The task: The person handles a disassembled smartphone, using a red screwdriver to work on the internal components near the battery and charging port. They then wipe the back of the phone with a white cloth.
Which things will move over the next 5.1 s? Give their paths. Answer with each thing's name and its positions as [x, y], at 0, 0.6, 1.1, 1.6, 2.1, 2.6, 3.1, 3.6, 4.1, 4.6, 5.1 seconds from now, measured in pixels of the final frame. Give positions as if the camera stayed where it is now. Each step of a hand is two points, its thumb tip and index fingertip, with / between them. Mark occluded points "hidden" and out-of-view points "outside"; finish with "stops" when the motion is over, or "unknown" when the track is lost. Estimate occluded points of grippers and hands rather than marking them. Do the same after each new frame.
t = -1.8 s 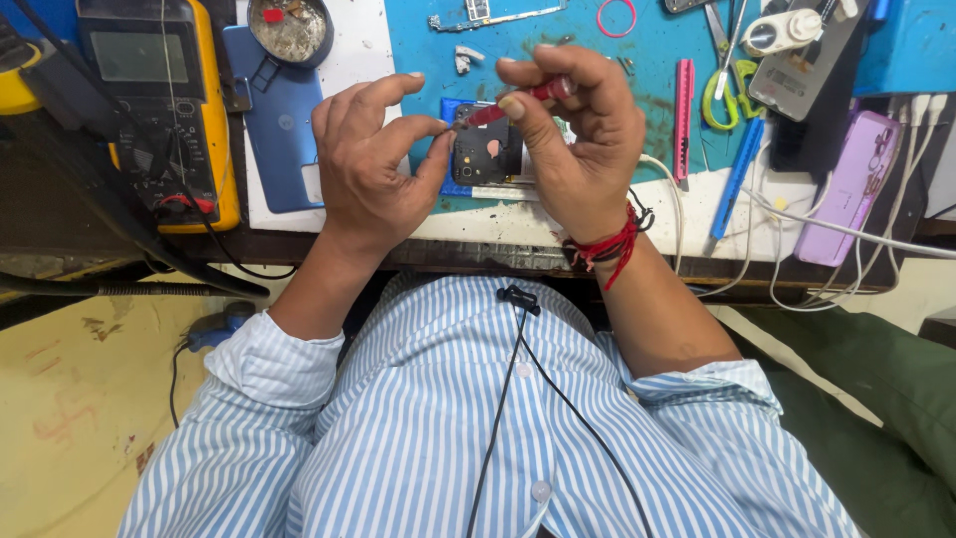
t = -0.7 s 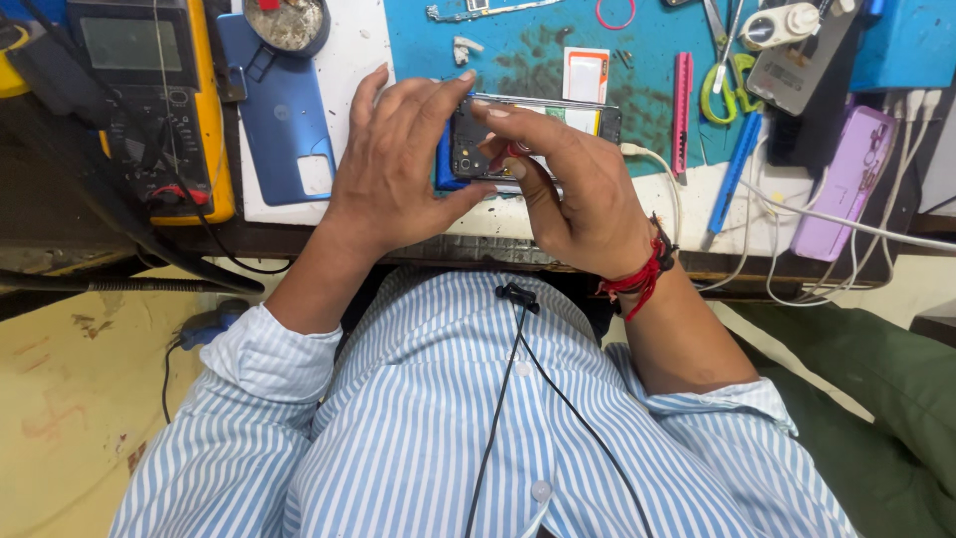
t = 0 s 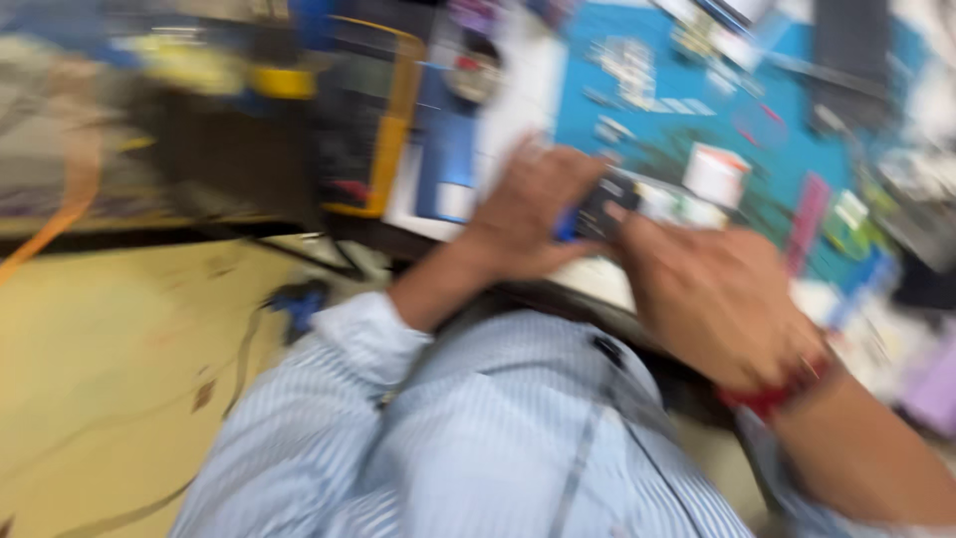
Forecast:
red screwdriver: hidden hidden hidden outside [866, 133] [679, 167] [660, 165] [672, 174] [671, 180] [688, 186] [674, 187]
left hand: [597, 255]/[606, 157] [602, 273]/[611, 182] [615, 252]/[633, 166] [622, 253]/[639, 160] [609, 221]/[606, 151] [593, 171]/[598, 142] [576, 175]/[590, 137] [598, 180]/[595, 164] [601, 184]/[597, 171] [602, 188]/[595, 175] [608, 189]/[596, 175]
right hand: [631, 256]/[646, 255] [614, 276]/[647, 267] [650, 268]/[656, 245] outside [877, 133]/[937, 104] [672, 173]/[709, 141] [655, 169]/[688, 133] [675, 179]/[715, 144] [669, 182]/[709, 147] [688, 189]/[734, 156] [671, 192]/[716, 157]

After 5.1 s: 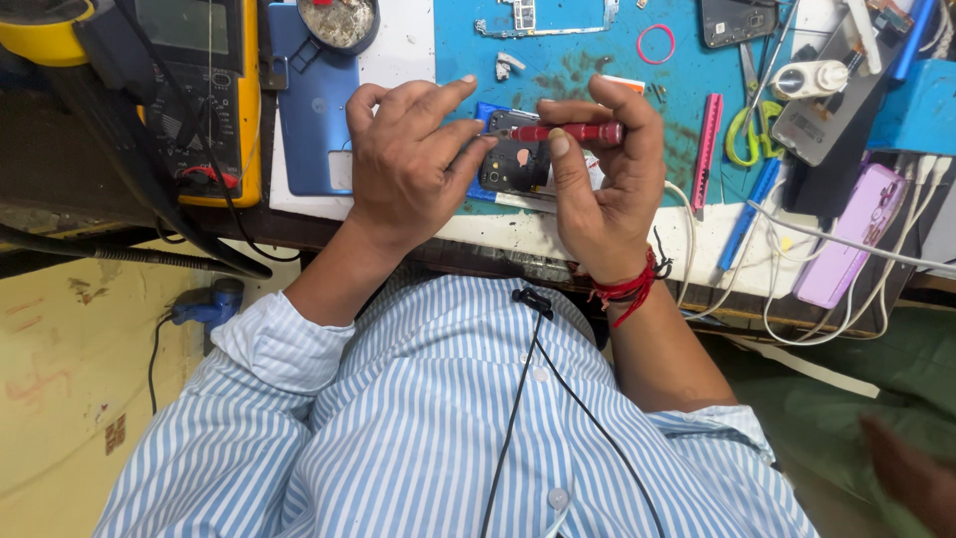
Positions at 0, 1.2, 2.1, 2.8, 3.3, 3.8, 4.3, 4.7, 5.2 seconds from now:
red screwdriver: [559, 134] [541, 143] [527, 164] hidden hidden hidden [552, 91] [529, 106] [566, 115]
left hand: [491, 143]/[474, 128] [492, 148]/[479, 136] [527, 208]/[502, 77] [509, 194]/[504, 79] [504, 186]/[505, 80] [510, 188]/[506, 83] [451, 136]/[431, 54] [467, 140]/[457, 88] [484, 137]/[477, 125]
right hand: [556, 139]/[596, 95] [531, 146]/[557, 95] [526, 170]/[535, 122] [509, 188]/[541, 180] [517, 193]/[519, 171] [510, 192]/[522, 170] [535, 98]/[555, 59] [524, 113]/[552, 72] [571, 115]/[604, 74]

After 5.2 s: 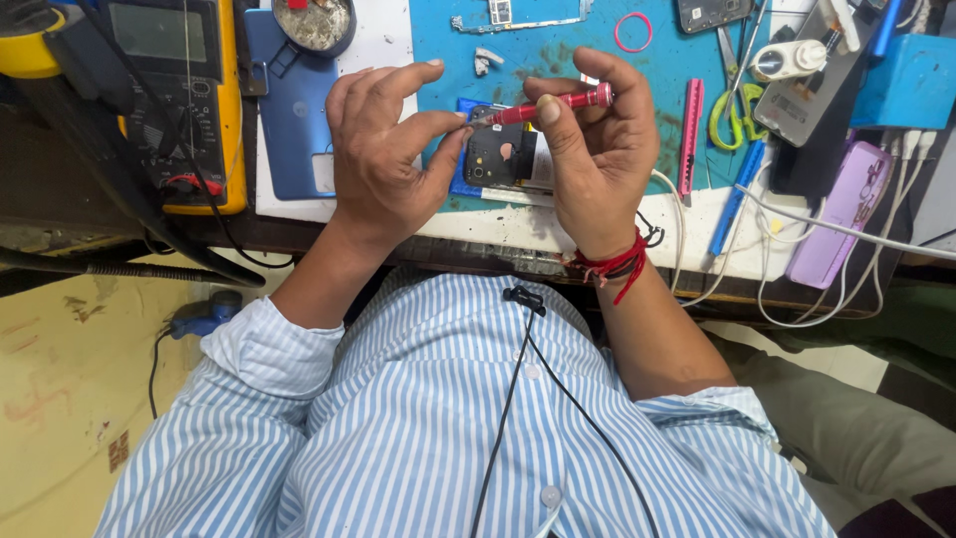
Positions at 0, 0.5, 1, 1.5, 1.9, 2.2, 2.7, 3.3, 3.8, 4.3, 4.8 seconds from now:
red screwdriver: [544, 108] [544, 113] [573, 96] [569, 91] [553, 86] [535, 104] [550, 99] [604, 56] [496, 90] [541, 86] [519, 112]
left hand: [465, 135]/[456, 123] [480, 153]/[468, 116] [502, 208]/[480, 73] [503, 207]/[478, 73] [498, 207]/[476, 75] [499, 208]/[478, 75] [502, 206]/[480, 75] [491, 175]/[452, 63] [423, 142]/[423, 74] [466, 139]/[454, 121] [461, 138]/[453, 131]
right hand: [548, 107]/[579, 65] [544, 120]/[589, 70] [573, 104]/[602, 61] [542, 99]/[568, 69] [538, 90]/[575, 90] [540, 88]/[586, 89] [550, 97]/[584, 84] [570, 59]/[594, 39] [492, 98]/[510, 39] [546, 83]/[582, 28] [507, 116]/[547, 59]

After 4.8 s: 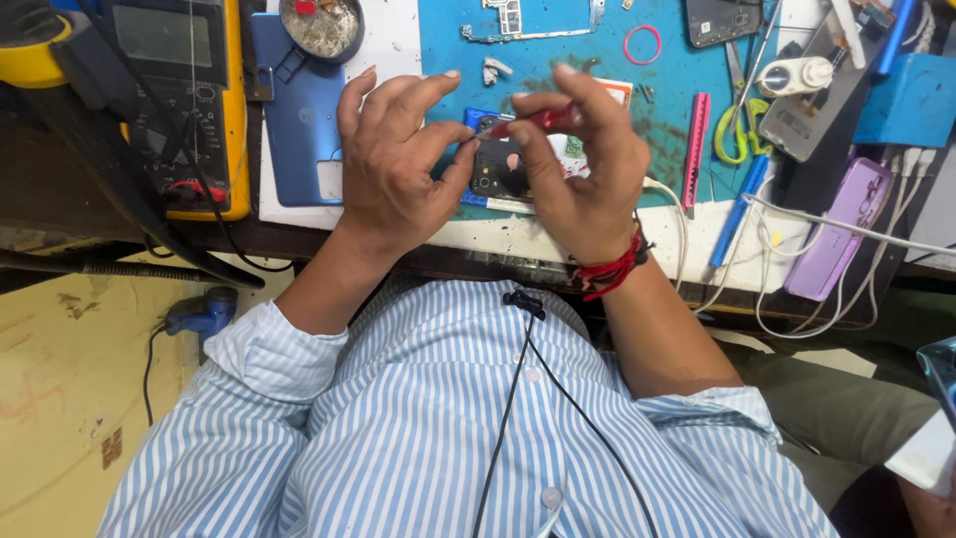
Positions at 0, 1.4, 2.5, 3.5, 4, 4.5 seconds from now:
red screwdriver: [532, 124] [677, 167] [652, 167] [688, 142] [636, 123] [689, 131]
left hand: [471, 146]/[463, 139] [507, 209]/[498, 102] [507, 210]/[498, 103] [508, 211]/[494, 99] [388, 174]/[359, 54] [512, 200]/[498, 171]
right hand: [519, 127]/[562, 73] [670, 173]/[722, 148] [657, 153]/[699, 162] [663, 140]/[694, 131] [643, 128]/[695, 95] [700, 130]/[741, 113]

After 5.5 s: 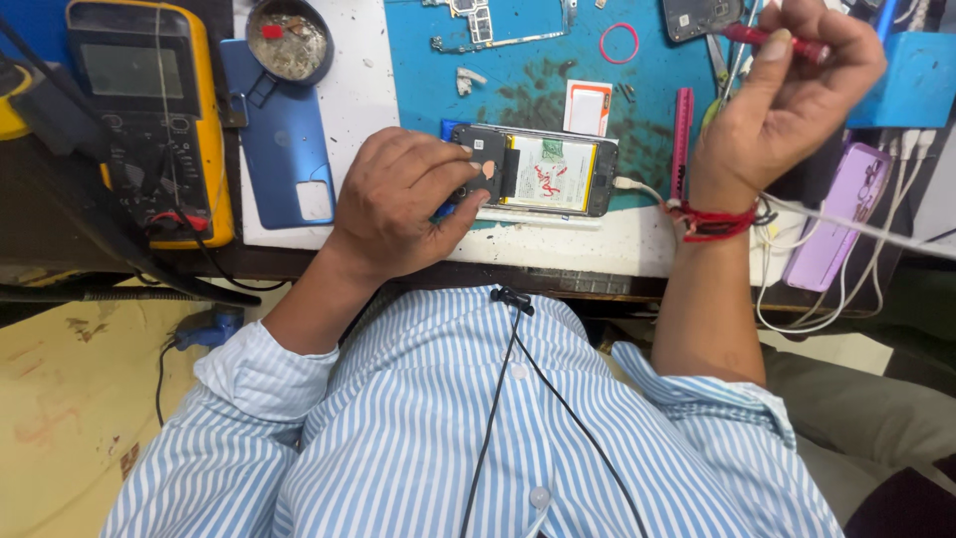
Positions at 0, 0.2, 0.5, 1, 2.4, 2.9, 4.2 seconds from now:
red screwdriver: [769, 42] [753, 39] [697, 118] [637, 175] [647, 209] [623, 210] [630, 204]
left hand: [481, 192]/[472, 174] [492, 199]/[483, 176] [524, 183]/[513, 152] [543, 180]/[533, 169] [559, 231]/[559, 184] stops
right hand: [775, 40]/[816, 19] [763, 35]/[801, 15] [716, 123]/[762, 104] [658, 182]/[697, 167] [651, 212]/[673, 172] [622, 201]/[644, 194] [628, 225]/[648, 219]

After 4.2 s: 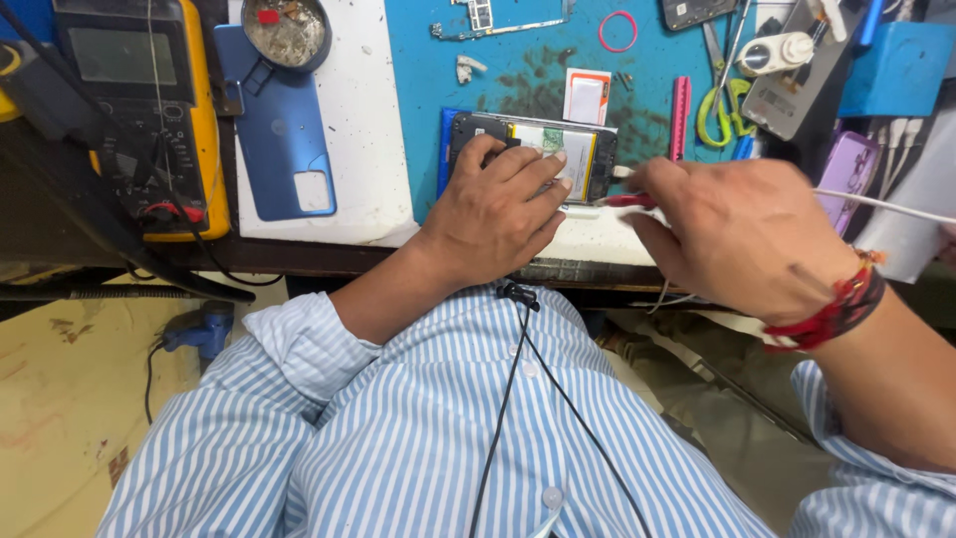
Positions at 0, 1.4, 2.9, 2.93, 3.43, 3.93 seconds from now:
red screwdriver: [633, 200] [807, 0] [636, 175] [660, 163] [684, 138] [673, 137]
left hand: [559, 220]/[563, 186] [563, 218]/[561, 192] [561, 207]/[554, 162] stops
right hand: [632, 221]/[651, 215] outside [645, 177]/[679, 135] [659, 170]/[696, 128] [691, 138]/[729, 101] [663, 131]/[699, 123]

